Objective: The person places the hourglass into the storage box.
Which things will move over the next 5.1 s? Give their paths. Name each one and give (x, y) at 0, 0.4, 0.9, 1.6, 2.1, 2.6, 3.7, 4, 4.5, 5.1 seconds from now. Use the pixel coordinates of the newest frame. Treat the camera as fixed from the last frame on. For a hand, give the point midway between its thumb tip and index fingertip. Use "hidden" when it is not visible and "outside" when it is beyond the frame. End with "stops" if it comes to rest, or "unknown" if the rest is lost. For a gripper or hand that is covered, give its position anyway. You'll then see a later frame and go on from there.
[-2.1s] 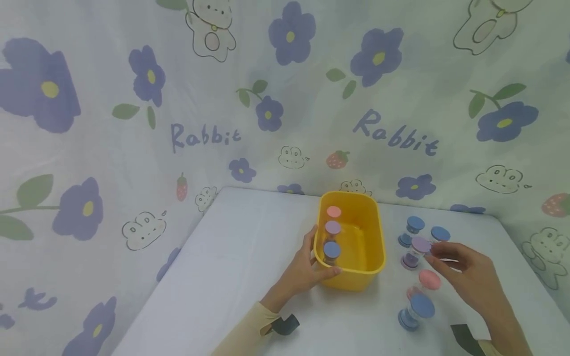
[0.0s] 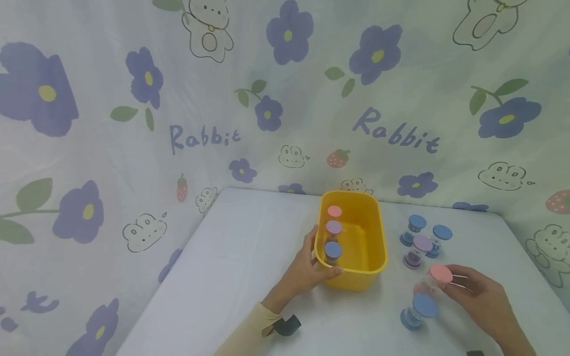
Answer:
pink hourglass: (432, 282) (442, 266) (434, 246) (406, 219) (390, 208) (377, 203) (361, 199) (357, 198) (353, 205) (349, 213)
right hand: (434, 278) (445, 262) (439, 239) (410, 207) (390, 196) (373, 193) (356, 187) (351, 188) (347, 197) (342, 204)

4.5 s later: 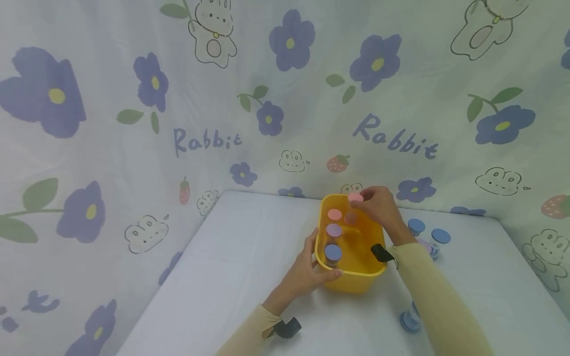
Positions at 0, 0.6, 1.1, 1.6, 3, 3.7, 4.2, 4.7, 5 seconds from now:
pink hourglass: (353, 209) (348, 217) (349, 224) (349, 225) (353, 227) stops
right hand: (347, 201) (342, 208) (338, 214) (338, 215) (367, 197) (420, 223) (424, 258) (418, 295) (417, 307)

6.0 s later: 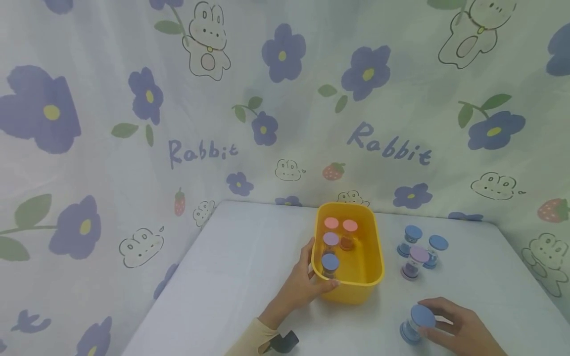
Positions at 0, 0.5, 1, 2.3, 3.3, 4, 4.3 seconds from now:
blue hourglass: (417, 324) (419, 313) (418, 276) (375, 230) (363, 221) (354, 221) (350, 224)
right hand: (408, 319) (411, 306) (411, 267) (370, 219) (354, 209) (344, 212) (340, 216)

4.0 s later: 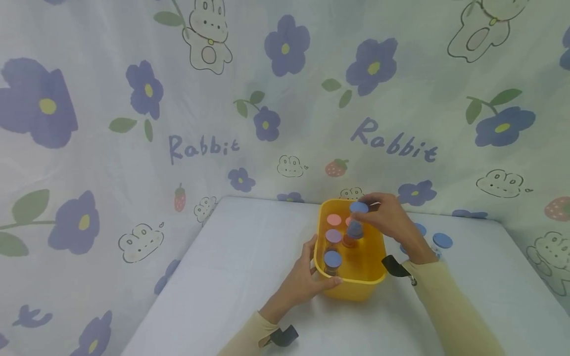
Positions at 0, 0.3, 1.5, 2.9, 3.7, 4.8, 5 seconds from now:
blue hourglass: (357, 220) (354, 223) (350, 238) (348, 246) stops
right hand: (347, 210) (343, 214) (338, 238) (339, 244) (348, 220) (420, 229) (431, 228)

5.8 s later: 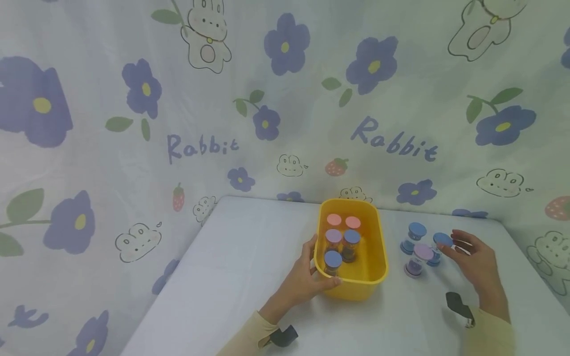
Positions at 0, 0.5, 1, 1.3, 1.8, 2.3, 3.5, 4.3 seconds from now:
blue hourglass: (438, 249) (438, 250) (440, 246) (444, 241) (448, 235) (436, 232) (392, 231) (358, 238)
right hand: (440, 239) (436, 242) (438, 238) (444, 232) (449, 225) (438, 223) (395, 222) (358, 231)

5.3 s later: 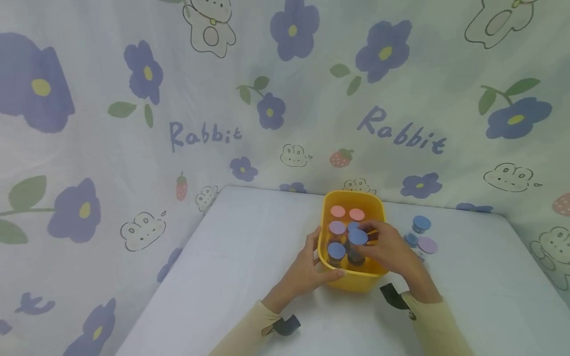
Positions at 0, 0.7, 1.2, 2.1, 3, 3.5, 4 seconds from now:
right hand: (348, 241) (341, 248) (341, 249) (343, 248) (405, 219) (425, 218) (429, 222)

